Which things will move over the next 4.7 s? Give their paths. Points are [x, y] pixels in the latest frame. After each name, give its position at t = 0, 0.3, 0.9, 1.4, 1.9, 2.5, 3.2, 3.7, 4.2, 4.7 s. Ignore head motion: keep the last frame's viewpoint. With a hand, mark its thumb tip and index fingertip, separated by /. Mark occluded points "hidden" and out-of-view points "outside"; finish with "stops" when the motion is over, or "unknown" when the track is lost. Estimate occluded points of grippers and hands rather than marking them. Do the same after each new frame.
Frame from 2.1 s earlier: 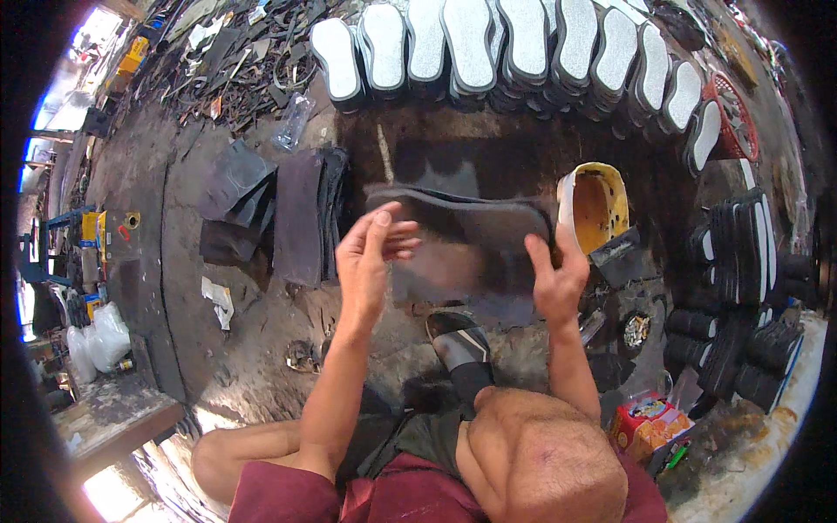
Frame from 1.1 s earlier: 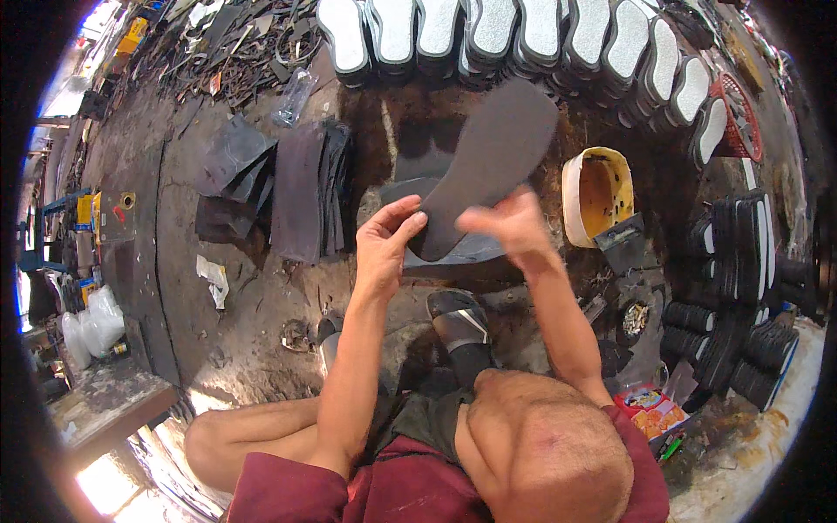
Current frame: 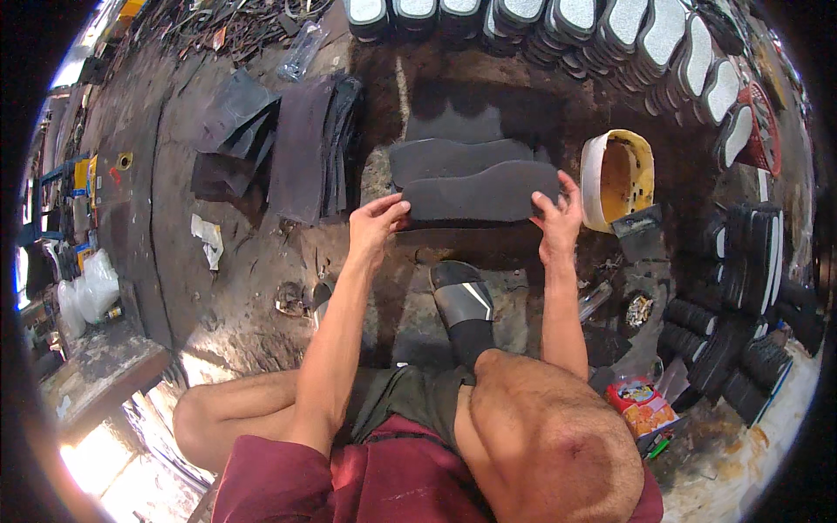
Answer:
black rubber sheet: [464, 183] [464, 183] [464, 183] [464, 183] [485, 223] [482, 166] [440, 144] [215, 162] stops
black and white shoe sole: [481, 194] [466, 206] [465, 208] [475, 209] hidden hidden hidden hidden hidden hidden
left hand: [406, 205]/[400, 196] [400, 215]/[392, 207] [398, 217]/[391, 208] [453, 236]/[463, 209] [405, 225]/[439, 205] [472, 234]/[442, 180] [414, 222]/[408, 196] [288, 199]/[282, 200] [287, 198]/[275, 204] [318, 108]/[299, 96]
right hand: [536, 194]/[558, 172] [518, 207]/[539, 185] [516, 208]/[535, 191] [517, 207]/[536, 190] [541, 186]/[550, 149] [506, 200]/[554, 145] [509, 173]/[542, 138] [514, 186]/[526, 158] [501, 192]/[508, 167] [394, 182]/[393, 140]

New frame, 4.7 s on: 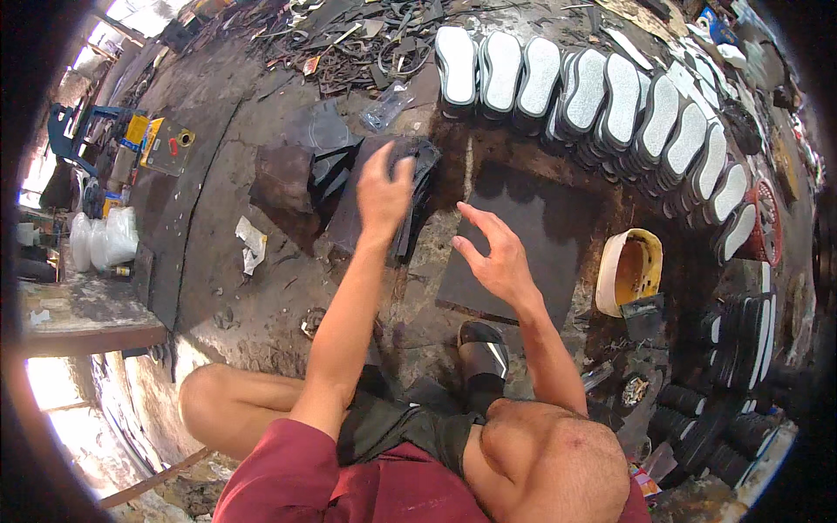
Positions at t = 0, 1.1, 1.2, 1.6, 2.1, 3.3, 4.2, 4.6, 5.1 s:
black rubber sheet: [366, 196] [379, 198] [377, 198] [374, 199] [377, 199] [521, 262] stops
black and white shoe sole: [586, 89] [586, 89] [586, 89] [586, 89] [586, 89] [586, 89] [590, 82] [562, 43] [540, 205]
black and white shoe sole: hidden hidden hidden hidden hidden hidden hidden [546, 67] [514, 200]
left hand: [406, 163]/[389, 147] [361, 191]/[345, 186] [360, 192]/[342, 186] [359, 188]/[346, 196] [356, 186]/[349, 192] [508, 222]/[502, 206] [578, 103]/[567, 102] [529, 58]/[532, 66] [526, 281]/[503, 226]
right hand: [458, 241]/[465, 208] [491, 289]/[496, 265] [493, 290]/[497, 268] [487, 290]/[493, 268] [495, 294]/[499, 274] [580, 172]/[587, 145] [598, 132]/[608, 113] [597, 130]/[605, 115] [518, 254]/[543, 210]

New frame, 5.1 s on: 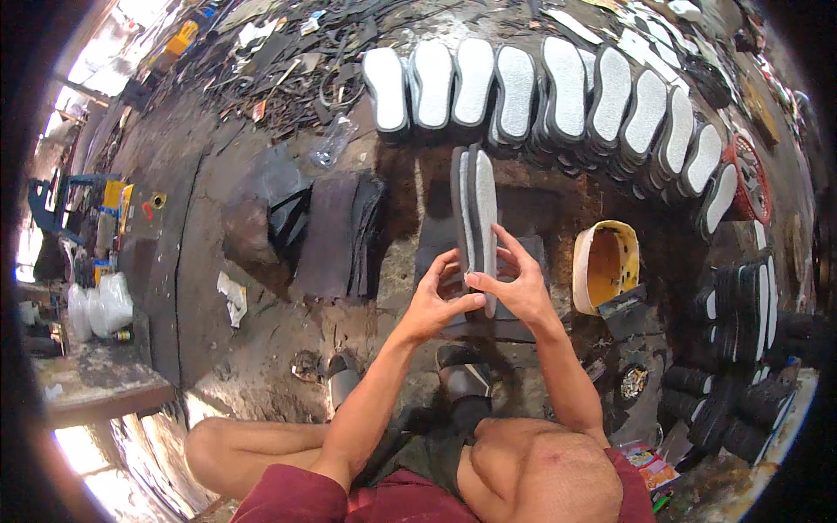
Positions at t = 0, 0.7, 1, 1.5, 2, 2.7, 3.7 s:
black rubber sheet: [451, 272] [451, 272] [451, 272] [485, 265] [477, 276] stops
black and white shoe sole: [484, 225] [556, 241] [538, 261] [615, 250] [511, 270] [489, 293] [471, 238]
black and white shoe sole: [463, 220] [331, 231] [333, 239] stops
left hand: [484, 304]/[457, 248] [355, 275]/[346, 251] [486, 301]/[484, 271] [458, 270]/[461, 267] [439, 281]/[435, 268] [434, 306]/[425, 298] [464, 287]/[466, 270]
right hand: [470, 279]/[496, 224] [517, 279]/[534, 252] [567, 243]/[590, 225] [673, 261]/[693, 247] [568, 263]/[581, 245] [536, 289]/[550, 272] [557, 296]/[574, 290]

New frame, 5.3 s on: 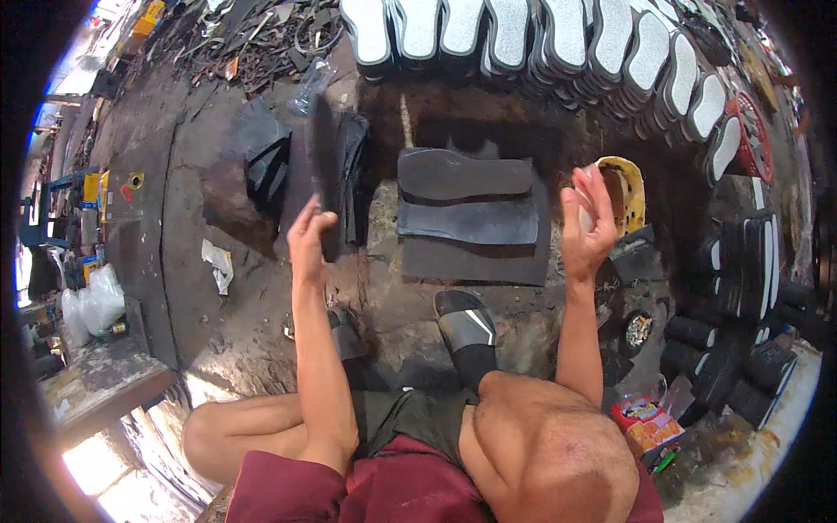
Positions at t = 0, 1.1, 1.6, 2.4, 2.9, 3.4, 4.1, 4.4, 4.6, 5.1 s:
black rubber sheet: [467, 217] [467, 217] [467, 217] [375, 279] [372, 290] [459, 243] [461, 248] [352, 151] [255, 162] [249, 135]
black and white shoe sole: [323, 173] [466, 219] [468, 218] hidden hidden hidden hidden hidden hidden hidden
left hand: [335, 214]/[337, 198] [416, 219]/[404, 208] [416, 223]/[399, 206] [392, 150]/[402, 176] [388, 164]/[404, 167] [426, 254]/[420, 162] [401, 174]/[405, 191] [274, 203]/[286, 195] [256, 221]/[265, 217] [287, 178]/[286, 147]
right hand: [559, 181]/[586, 153] [520, 221]/[531, 207] [516, 223]/[537, 218] [458, 226]/[463, 189] [457, 244]/[489, 203] [460, 250]/[475, 179] [475, 189]/[476, 165] [560, 183]/[568, 162] [518, 208]/[523, 189] [493, 230]/[493, 214]

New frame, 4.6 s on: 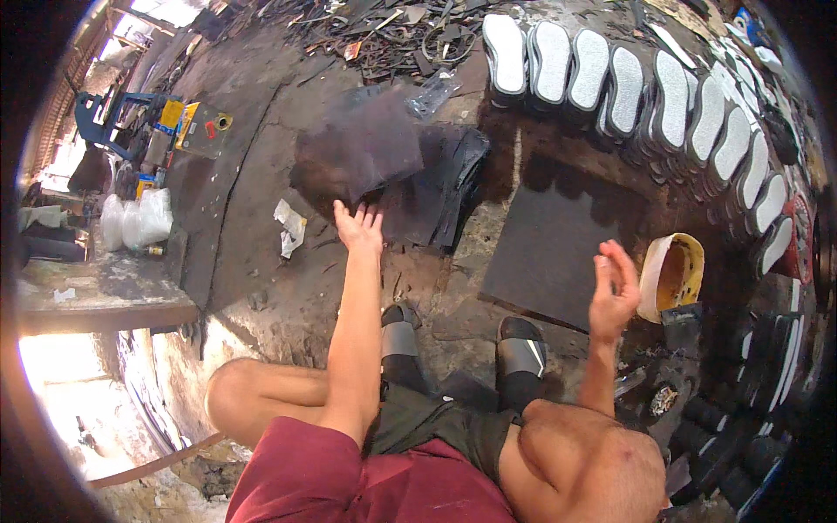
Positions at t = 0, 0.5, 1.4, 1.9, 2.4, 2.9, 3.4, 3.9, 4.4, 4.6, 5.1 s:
black rubber sheet: [366, 144] [366, 116] stops
black rubber sheet: [418, 196] [418, 196] [419, 181] [561, 226] [569, 255] [569, 255] [569, 255] [569, 255] [569, 255] [569, 255] [573, 238]
black and white shoe sole: [671, 95] [671, 95] [671, 95] [671, 95] [671, 95] [672, 92] [636, 59] [488, 164] [357, 167] [521, 207] [687, 256]
black and white shoe sole: hidden hidden hidden hidden hidden hidden [670, 69] [520, 154] [459, 197] [460, 190] [460, 190]
left hand: [351, 199]/[358, 198] [392, 170]/[400, 140] [422, 180]/[413, 169] [543, 191]/[536, 199] [656, 170]/[668, 126] [664, 156]/[660, 109] [619, 94]/[607, 59] [490, 242]/[468, 189] [380, 215]/[359, 186] [451, 253]/[485, 227] [543, 246]/[544, 243]
right hand: [604, 258]/[611, 242] [577, 272]/[581, 258] [565, 279]/[571, 262] [615, 251]/[630, 230] [684, 156]/[687, 124] [680, 152]/[688, 128] [682, 154]/[690, 132] [531, 216]/[536, 196] [468, 214]/[483, 195] [569, 200]/[577, 179] [723, 289]/[746, 291]

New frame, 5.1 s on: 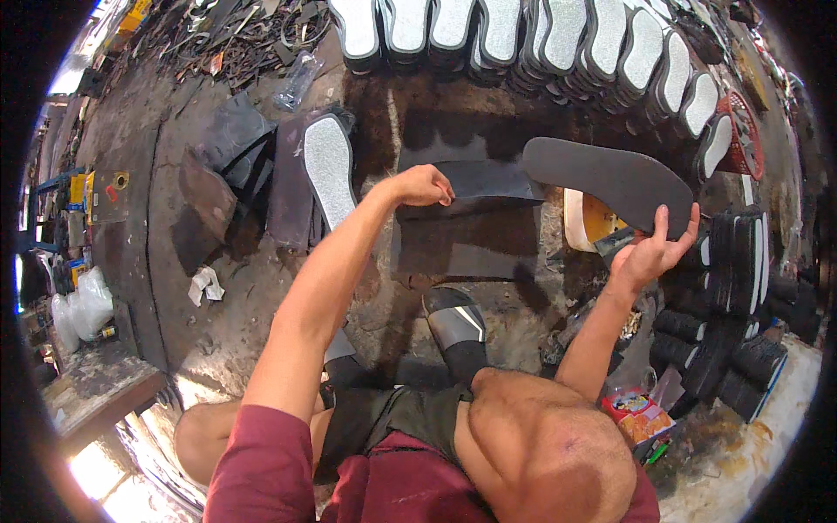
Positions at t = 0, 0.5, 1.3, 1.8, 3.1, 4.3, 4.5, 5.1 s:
black rubber sheet: [477, 186] [471, 218] stops
black and white shoe sole: [609, 180] [527, 176] [495, 188] [473, 233] [493, 230] [455, 188] stops
black and white shoe sole: [331, 170] [331, 170] [331, 170] [331, 170] [331, 170] [361, 179] [477, 217] [456, 227]
left hand: [446, 204]/[448, 200] [429, 182]/[433, 180] [424, 210]/[428, 203] [413, 250]/[403, 241] [461, 249]/[469, 227] [360, 250]/[356, 206] [398, 242]/[428, 223] [408, 231]/[385, 212]
right hand: [663, 207]/[692, 203] [585, 188]/[610, 174] [557, 198]/[577, 183] [526, 232]/[540, 214] [534, 232]/[559, 225] [536, 186]/[567, 152] [541, 190]/[557, 158] [507, 224]/[518, 208]

